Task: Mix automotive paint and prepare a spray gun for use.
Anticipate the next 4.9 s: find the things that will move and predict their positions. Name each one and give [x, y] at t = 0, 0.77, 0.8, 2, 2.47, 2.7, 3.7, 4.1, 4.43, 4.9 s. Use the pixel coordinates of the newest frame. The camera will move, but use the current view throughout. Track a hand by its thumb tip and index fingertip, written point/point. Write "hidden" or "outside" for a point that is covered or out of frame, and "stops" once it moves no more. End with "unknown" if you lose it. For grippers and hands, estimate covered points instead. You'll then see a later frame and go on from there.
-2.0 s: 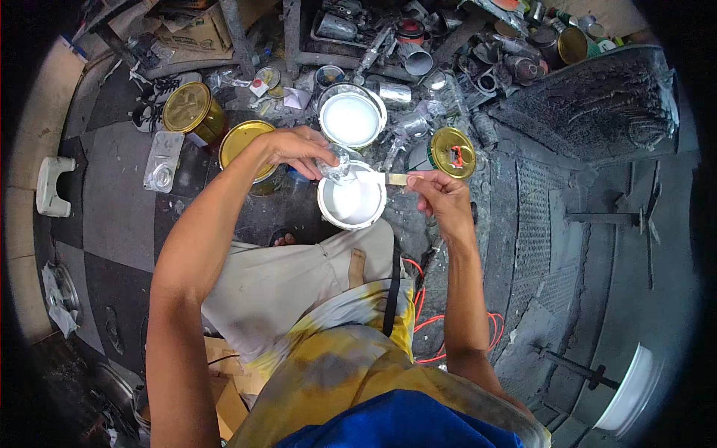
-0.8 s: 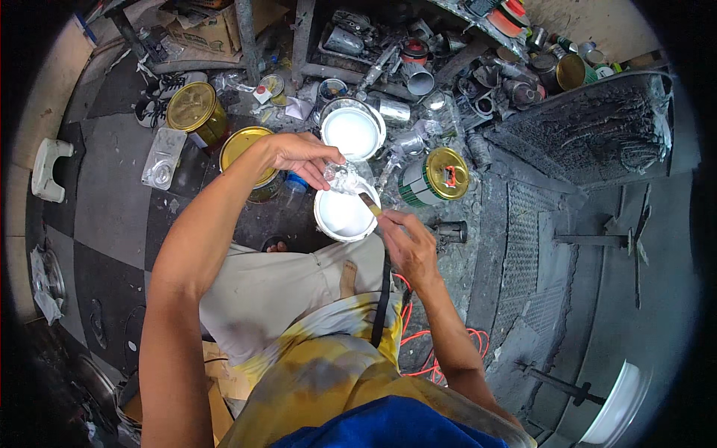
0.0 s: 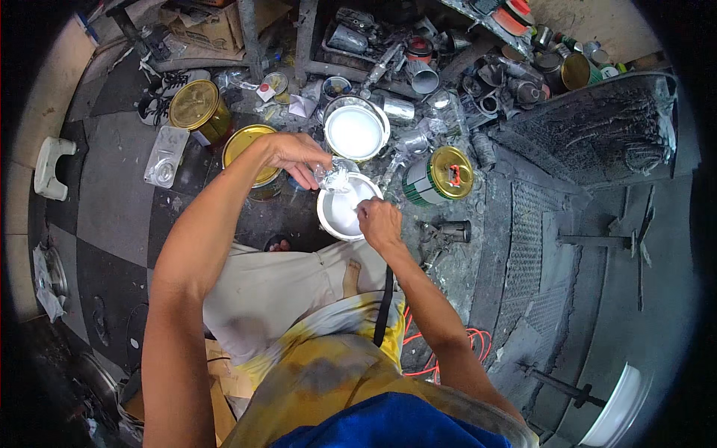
flat paint mixing stick: [355, 209] [383, 186] [384, 186] [380, 203] [354, 203] [358, 214] [362, 198] [384, 204] [389, 211] [361, 204]
right hand: [364, 211]/[363, 210] [410, 191]/[407, 187] [410, 191]/[408, 186] [400, 218]/[401, 212] [364, 208]/[363, 205] [372, 212]/[373, 209] [380, 224]/[374, 212] [403, 222]/[404, 209] [402, 219]/[402, 213] [375, 210]/[373, 204]

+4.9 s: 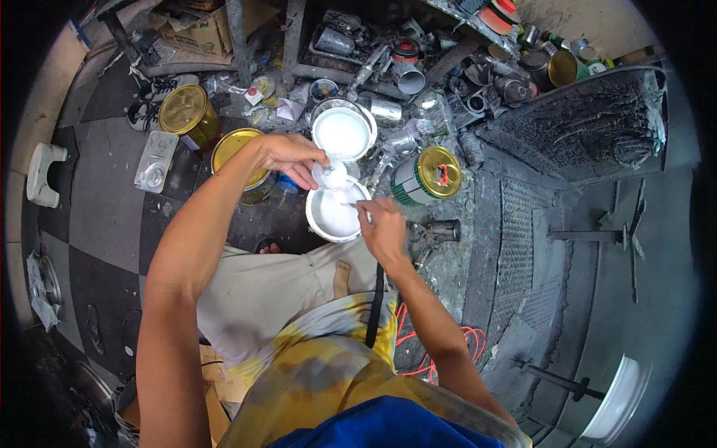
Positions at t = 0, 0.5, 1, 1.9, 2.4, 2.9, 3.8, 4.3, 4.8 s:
small clear plastic cup: [329, 174] [330, 174] [333, 179] [338, 182] [338, 183] [342, 185] stops
flat paint mixing stick: [351, 205] [364, 217] [394, 196] [359, 192] [359, 192] [349, 184] [349, 189] [358, 194] [356, 194]
left hand: [327, 161]/[325, 168] [331, 164]/[328, 170] [334, 168]/[331, 174] [341, 165]/[331, 174] [340, 166]/[330, 174] [348, 172]/[338, 179] stops
right hand: [365, 211]/[363, 205] [382, 218]/[380, 213] [422, 198]/[418, 192] [377, 216]/[373, 202] [377, 206]/[374, 197] [360, 194]/[360, 186] [362, 197]/[361, 189] [367, 199]/[368, 193] [368, 196]/[371, 192]

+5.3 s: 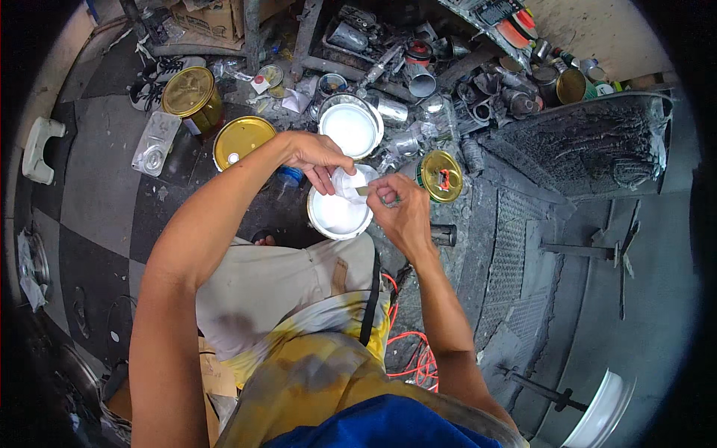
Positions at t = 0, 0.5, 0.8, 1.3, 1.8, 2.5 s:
flat paint mixing stick: [362, 190] [373, 181] [362, 186] [372, 188] [361, 193] [373, 197]
left hand: [354, 171]/[346, 176] [355, 172]/[347, 177] [354, 171]/[346, 177] [355, 171]/[346, 176] [351, 171]/[345, 174] [351, 148]/[339, 161]
right hand: [372, 197]/[375, 192] [380, 188]/[385, 185] [373, 199]/[377, 195] [380, 192]/[386, 189] [372, 196]/[377, 194] [388, 228]/[387, 214]

